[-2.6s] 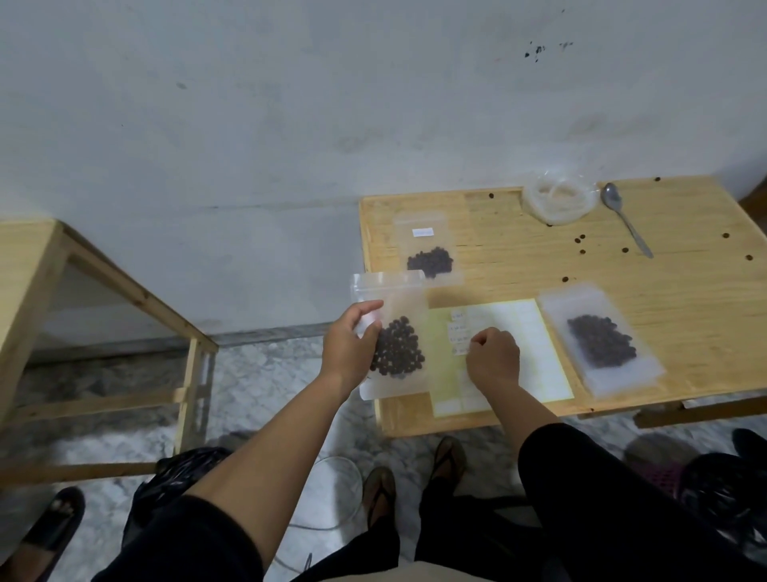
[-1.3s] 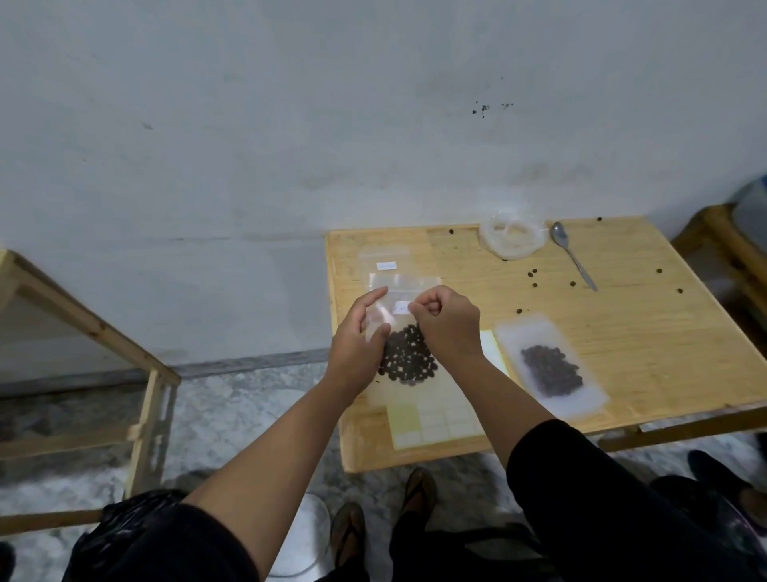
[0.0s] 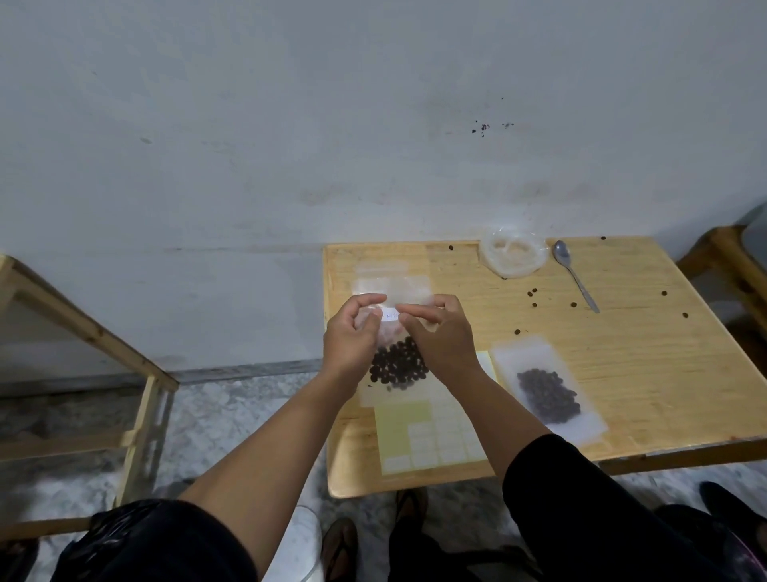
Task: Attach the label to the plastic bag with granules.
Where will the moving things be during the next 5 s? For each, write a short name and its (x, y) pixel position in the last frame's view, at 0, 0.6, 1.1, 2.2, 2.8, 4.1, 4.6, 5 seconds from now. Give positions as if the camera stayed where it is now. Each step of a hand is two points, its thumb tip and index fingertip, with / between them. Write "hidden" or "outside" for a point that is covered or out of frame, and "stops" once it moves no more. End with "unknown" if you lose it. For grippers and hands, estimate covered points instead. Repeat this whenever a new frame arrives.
clear zip bag of dark granules: (397, 350) (417, 286) (394, 293) (388, 289) stops
clear zip bag of dark granules: (548, 392) (548, 392) (548, 392) (511, 395) (471, 349) (340, 375) (373, 351) (379, 345)
small white label: (388, 314) (403, 269) (381, 277) stops
small white label: hidden (413, 388) (413, 388) (413, 388) hidden (408, 377) (373, 318) (378, 310)
left hand: (378, 308)/(390, 297) (397, 294)/(392, 281) (372, 299)/(365, 291) (516, 374)/(510, 346) (480, 323)/(463, 302) (326, 361)/(325, 330) (361, 322)/(360, 302) (372, 302)/(367, 295)
right hand: (403, 313)/(396, 302) (425, 281)/(423, 266) (416, 289)/(414, 277) (544, 383)/(561, 358) (506, 316)/(504, 308) (415, 362)/(413, 362) (382, 314)/(382, 316) (390, 301)/(388, 303)

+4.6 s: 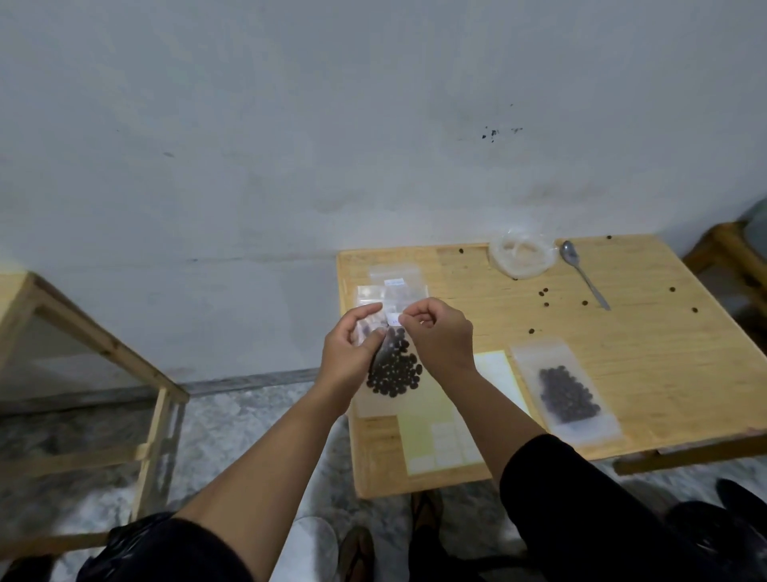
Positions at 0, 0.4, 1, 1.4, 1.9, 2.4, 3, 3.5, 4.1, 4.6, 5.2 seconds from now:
clear zip bag of dark granules: (392, 353) (400, 346) (409, 347) (415, 352) (412, 337) (406, 303) (407, 282) (405, 300) stops
clear zip bag of dark granules: (566, 391) (566, 391) (566, 391) (566, 391) (566, 391) (566, 391) (566, 391) (566, 391) (585, 374) (515, 335) (360, 377)
small white label: (395, 319) (400, 312) (406, 312) (411, 316) (401, 301) (398, 281) stops
left hand: (384, 324)/(383, 304) (395, 304)/(390, 297) (401, 308)/(405, 298) (400, 314)/(412, 304) (384, 294)/(397, 286) (390, 299)/(383, 288) (419, 295)/(409, 275) (524, 359)/(511, 331) (526, 351)/(531, 325) (478, 318)/(465, 277) (330, 353)/(343, 344)
right hand: (405, 316)/(405, 317) (412, 303)/(410, 305) (409, 314)/(405, 307) (422, 313)/(418, 306) (424, 320)/(423, 311) (423, 293)/(420, 288) (451, 306)/(454, 301) (548, 360)/(567, 336) (578, 361)/(574, 351) (512, 316)/(511, 307) (444, 375)/(445, 367)

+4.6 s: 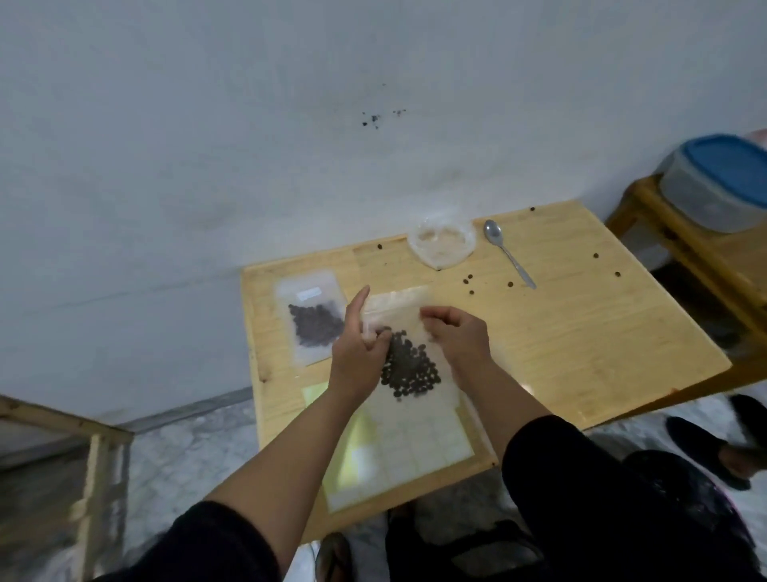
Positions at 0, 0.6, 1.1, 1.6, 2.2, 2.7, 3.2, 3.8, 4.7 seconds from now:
clear zip bag of dark granules: (406, 356) (263, 417) (267, 420) (284, 389) (293, 381) (301, 379) (311, 345) (322, 314) (319, 315)
small white label: (354, 398) (358, 397) (342, 386) (277, 350) (286, 343) (290, 342) (292, 310) (313, 292) (313, 293)
left hand: (386, 329)/(367, 286) (226, 395)/(241, 381) (239, 395)/(249, 377) (257, 356)/(271, 334) (271, 334)/(276, 324) (290, 340)/(284, 320) (286, 310)/(278, 296) (309, 317)/(292, 298) (475, 393)/(464, 363)
right hand: (423, 320)/(420, 310) (364, 392)/(368, 381) (351, 376)/(348, 377) (287, 342)/(289, 343) (300, 335)/(303, 332) (304, 336)/(298, 327) (331, 337)/(332, 321) (341, 314)/(343, 304) (491, 375)/(508, 354)

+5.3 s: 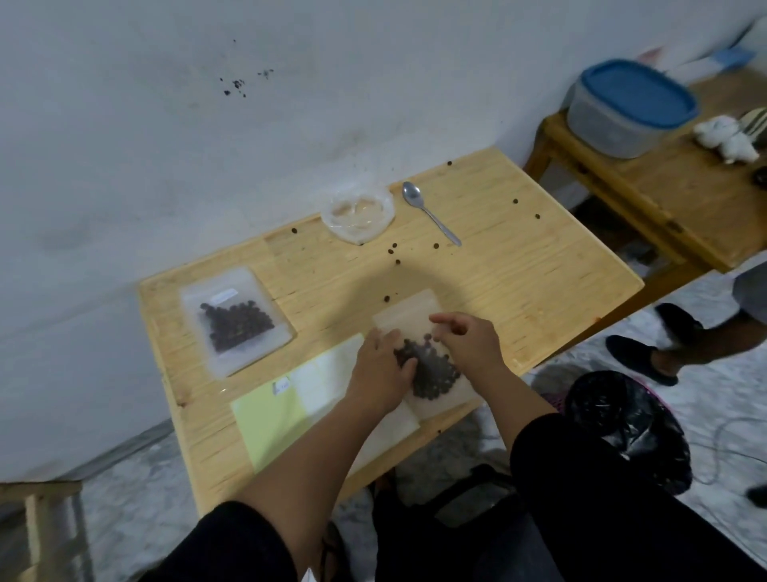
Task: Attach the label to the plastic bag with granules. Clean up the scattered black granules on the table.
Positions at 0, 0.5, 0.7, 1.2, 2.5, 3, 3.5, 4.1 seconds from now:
clear zip bag of dark granules: (425, 360) (297, 373) (218, 407) (177, 454) (198, 402) (196, 403) (194, 402) (206, 358)
small white label: (282, 385) (282, 386) (283, 386) (283, 386) (184, 351) (185, 350) (183, 353) (198, 318)
left hand: (414, 355)/(395, 324) (283, 344)/(271, 316) (202, 379)/(191, 354) (160, 424)/(142, 401) (173, 352)/(166, 343) (179, 351)/(173, 345) (161, 354)/(168, 346) (185, 336)/(176, 324)
right hand: (439, 326)/(429, 316) (312, 332)/(310, 315) (300, 365)/(299, 350) (288, 381)/(284, 380) (188, 349)/(199, 339) (191, 354)/(189, 351) (187, 354)/(186, 347) (227, 332)/(223, 319)

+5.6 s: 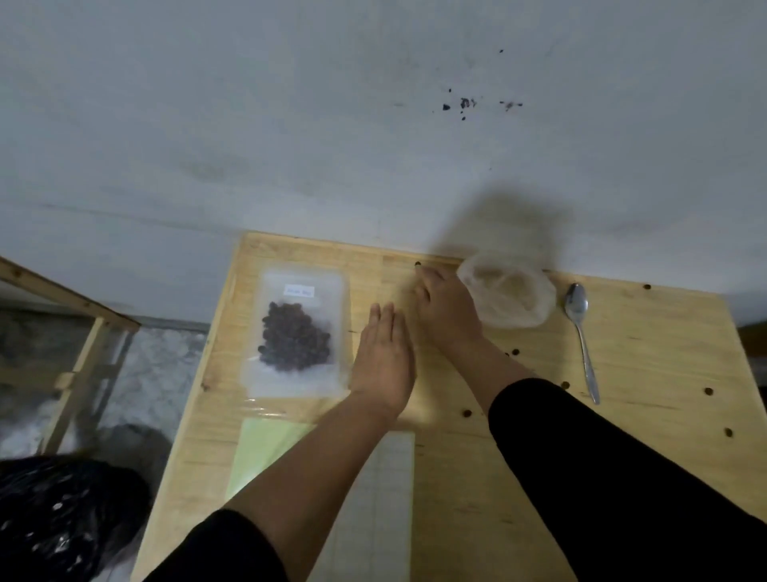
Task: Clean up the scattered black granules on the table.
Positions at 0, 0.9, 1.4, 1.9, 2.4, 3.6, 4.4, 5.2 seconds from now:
left hand: (400, 336)/(392, 300) (413, 344)/(396, 309) (438, 358)/(427, 319) (437, 357)/(428, 317) (436, 356)/(428, 316) (486, 371)/(480, 331) stops
right hand: (423, 285)/(420, 266) (436, 325)/(426, 318) (496, 344)/(492, 338) (474, 323)/(481, 314) (478, 327)/(479, 328) (551, 385)/(534, 369) (558, 366)/(548, 360) (554, 362)/(555, 367)

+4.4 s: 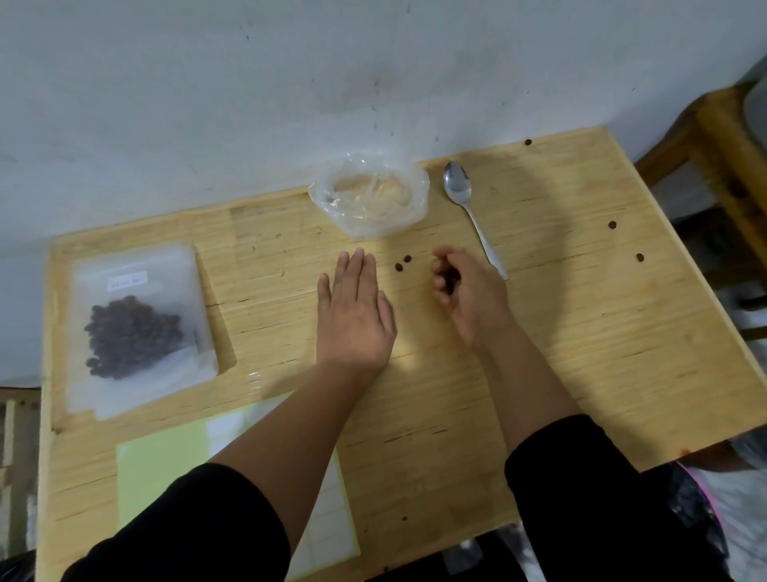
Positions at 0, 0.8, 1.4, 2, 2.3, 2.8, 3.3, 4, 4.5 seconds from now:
left hand: (379, 290)/(364, 250) (379, 291)/(365, 254) (376, 289)/(364, 252) (381, 292)/(373, 254) (437, 297)/(429, 255) (437, 296)/(430, 256) (465, 274)/(464, 235) (530, 191)/(511, 159) (531, 190)/(515, 157)
right hand: (446, 254)/(432, 252) (440, 252)/(438, 255) (405, 276)/(404, 275) (469, 293)/(466, 300) (501, 281)/(483, 272) (470, 275)/(469, 269) (541, 227)/(537, 239) (534, 146)/(535, 141) (534, 134)/(529, 141)

